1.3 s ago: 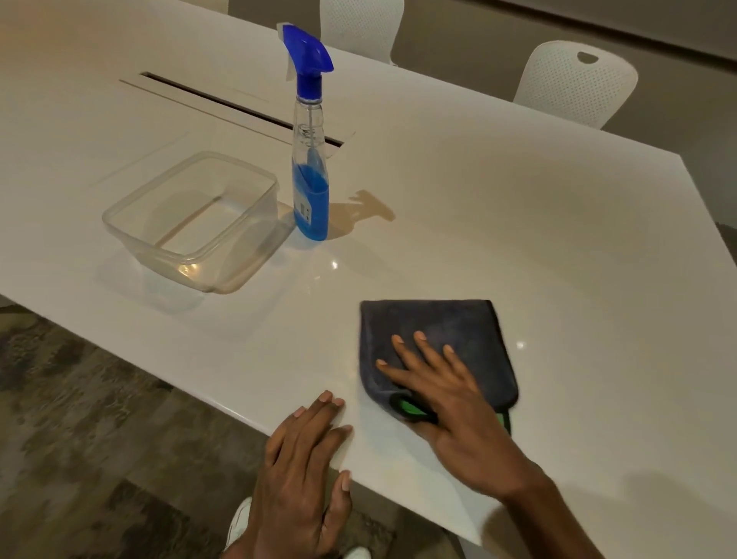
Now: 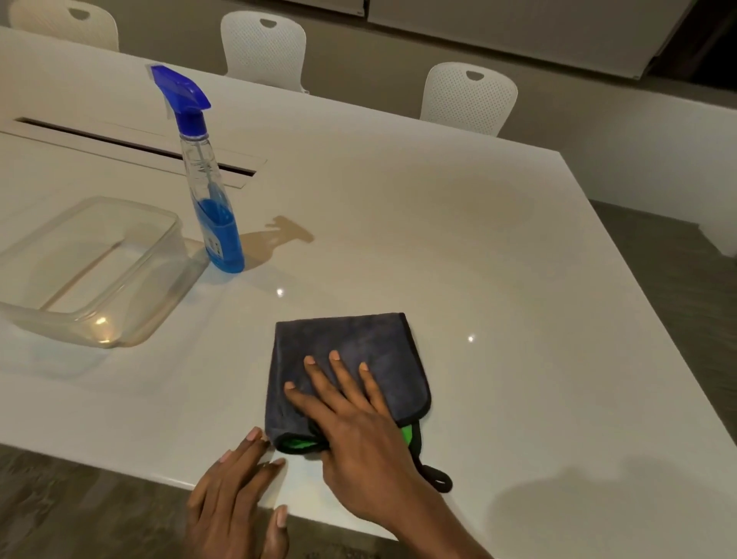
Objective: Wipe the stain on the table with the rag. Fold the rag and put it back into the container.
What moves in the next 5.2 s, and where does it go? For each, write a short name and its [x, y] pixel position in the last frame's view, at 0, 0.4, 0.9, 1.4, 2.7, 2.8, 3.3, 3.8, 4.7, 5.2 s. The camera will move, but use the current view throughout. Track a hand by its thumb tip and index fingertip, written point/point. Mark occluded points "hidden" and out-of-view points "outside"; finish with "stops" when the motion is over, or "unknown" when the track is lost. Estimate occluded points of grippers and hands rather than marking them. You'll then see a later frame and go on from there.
dark gray and green rag: [348, 378] [443, 419] [427, 389] [361, 362] [189, 335] [180, 335] [152, 354] [61, 308] [19, 241] [53, 293]
left hand: [285, 490]/[280, 452] [287, 491]/[286, 456] [315, 436]/[304, 425] [290, 337]/[306, 331] [136, 333]/[93, 312] [150, 357]/[124, 313] [167, 365]/[166, 379] [69, 330]/[68, 304] [37, 280]/outside [111, 325]/[96, 325]
right hand: [317, 440]/[288, 379] [438, 484]/[403, 414] [450, 363]/[432, 355] [426, 285]/[389, 309] [269, 289]/[300, 264] [252, 280]/[290, 253] [157, 357]/[148, 331] [95, 325]/[132, 288] [43, 219]/[19, 204] [50, 274]/[49, 263]

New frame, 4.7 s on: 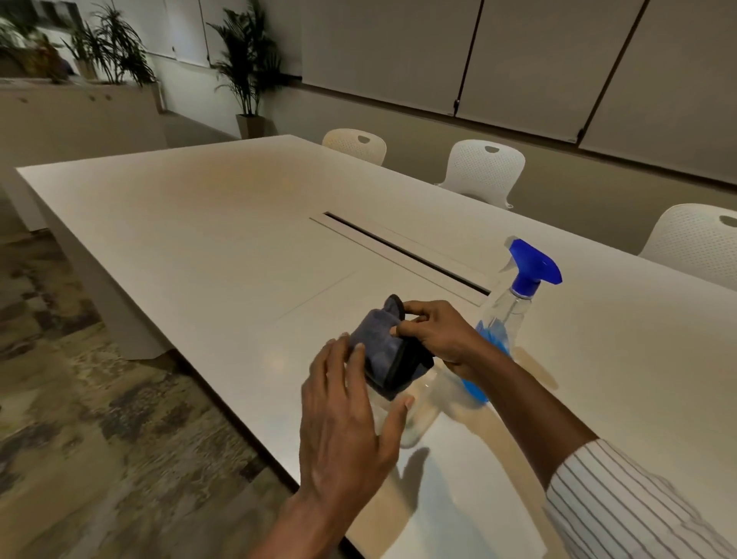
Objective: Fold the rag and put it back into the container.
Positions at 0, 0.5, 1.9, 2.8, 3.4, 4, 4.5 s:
dark gray and green rag: [389, 349] [373, 382] [379, 385] stops
blue spray bottle: [504, 323] [504, 323] [504, 323] [486, 234] [425, 292] [423, 307] [422, 308]
left hand: [406, 393]/[362, 351] [411, 431]/[379, 412] [408, 434]/[391, 410] stops
right hand: [396, 330]/[387, 315] [372, 364]/[365, 350] [489, 330]/[534, 326] [469, 241]/[486, 237] [413, 295]/[429, 285] [409, 312]/[428, 303] [418, 326]/[444, 302]

